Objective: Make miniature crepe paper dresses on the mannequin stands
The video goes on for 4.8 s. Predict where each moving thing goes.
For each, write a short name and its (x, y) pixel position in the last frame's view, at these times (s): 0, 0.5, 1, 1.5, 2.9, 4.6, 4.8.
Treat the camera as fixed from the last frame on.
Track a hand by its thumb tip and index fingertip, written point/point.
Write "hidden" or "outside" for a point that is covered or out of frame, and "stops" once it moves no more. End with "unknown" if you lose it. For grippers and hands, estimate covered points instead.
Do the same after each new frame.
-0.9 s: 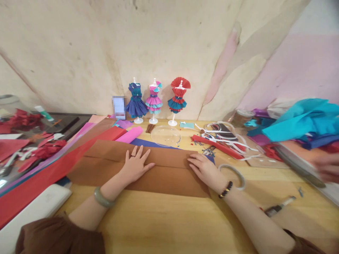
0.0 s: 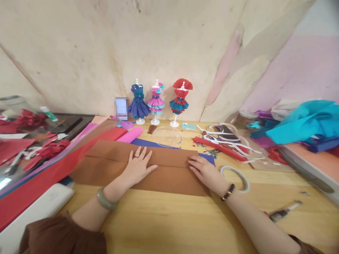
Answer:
brown crepe paper sheet: (143, 169) (142, 168) (140, 168) (140, 167) (142, 167) (126, 162) (133, 160)
right hand: (192, 166)/(186, 163) (192, 166)/(186, 163) (191, 165)/(185, 163) (191, 165)/(185, 162) (195, 157)/(189, 153) (195, 158)/(199, 164) (189, 161)/(196, 168)

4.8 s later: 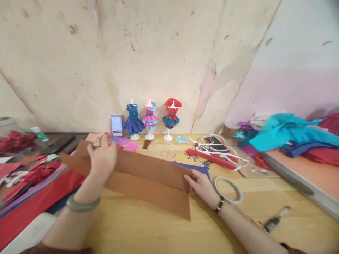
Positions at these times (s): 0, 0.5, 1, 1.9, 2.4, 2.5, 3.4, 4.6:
brown crepe paper sheet: (130, 178) (134, 181) (134, 181) (138, 180) (135, 177) (134, 177) hidden hidden
left hand: (114, 149)/(115, 144) (146, 167)/(137, 166) (148, 171)/(140, 163) (170, 192)/(165, 171) (172, 195)/(167, 175) (171, 195)/(167, 175) unknown
right hand: (185, 175)/(192, 182) (186, 175)/(192, 179) (188, 175)/(188, 169) (181, 188)/(177, 181) (195, 173)/(190, 172) (193, 177)/(189, 177) (197, 176)/(194, 179) (173, 152)/(171, 153)

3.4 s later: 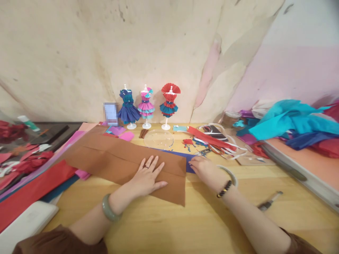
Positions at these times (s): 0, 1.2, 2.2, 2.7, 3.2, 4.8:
right hand: (193, 164)/(190, 167) (169, 142)/(167, 142) (178, 152)/(174, 153) (174, 169)/(172, 172) (173, 165)/(171, 168) (161, 139)/(161, 136)

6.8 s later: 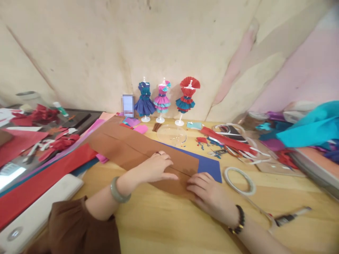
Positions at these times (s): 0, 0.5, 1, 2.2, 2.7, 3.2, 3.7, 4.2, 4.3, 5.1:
brown crepe paper sheet: (142, 154) (142, 151) (143, 149) (149, 159) (148, 159) (146, 158) (149, 161) (149, 157) (148, 154) (148, 152)
right hand: (192, 189)/(186, 190) (192, 193)/(193, 197) (191, 187)/(191, 191) (202, 175)/(198, 174) (199, 178)/(197, 177) (204, 166)/(201, 166) (208, 153)/(204, 154) (202, 159)/(199, 154) (198, 181)/(195, 172) (212, 193)/(209, 199)

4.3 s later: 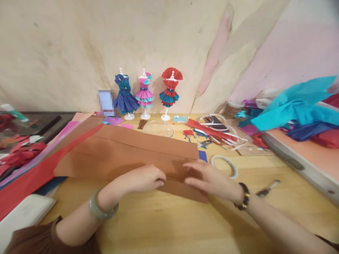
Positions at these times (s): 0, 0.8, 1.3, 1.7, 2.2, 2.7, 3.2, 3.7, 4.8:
brown crepe paper sheet: (132, 157) (132, 154) (132, 151) (134, 151) (135, 150) (137, 150) (136, 151) (145, 160) (155, 168)
left hand: (161, 183)/(158, 191) (145, 177)/(138, 176) (149, 172)/(139, 173) (151, 171)/(142, 175) (153, 171)/(142, 171) (153, 172)/(143, 171) (154, 174)/(145, 174) (138, 180)/(136, 175) (92, 176)/(92, 175)
right hand: (187, 176)/(184, 167) (201, 186)/(199, 192) (203, 179)/(199, 182) (206, 180)/(203, 185) (208, 182)/(205, 185) (215, 184)/(209, 178) (181, 211)/(185, 186) (200, 215)/(196, 189) (204, 223)/(199, 194)

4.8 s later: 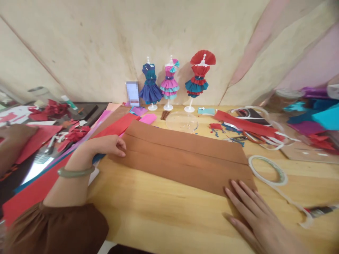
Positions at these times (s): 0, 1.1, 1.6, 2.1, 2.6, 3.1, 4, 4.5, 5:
left hand: (124, 155)/(123, 154) (130, 151)/(120, 153) (120, 152)/(115, 153) (194, 196)/(194, 163) (195, 208)/(197, 175) (195, 206)/(198, 175) (152, 175)/(149, 154) (137, 167)/(135, 150) (138, 165)/(137, 149)
right hand: (228, 218)/(224, 189) (230, 220)/(226, 193) (233, 221)/(225, 197) unknown

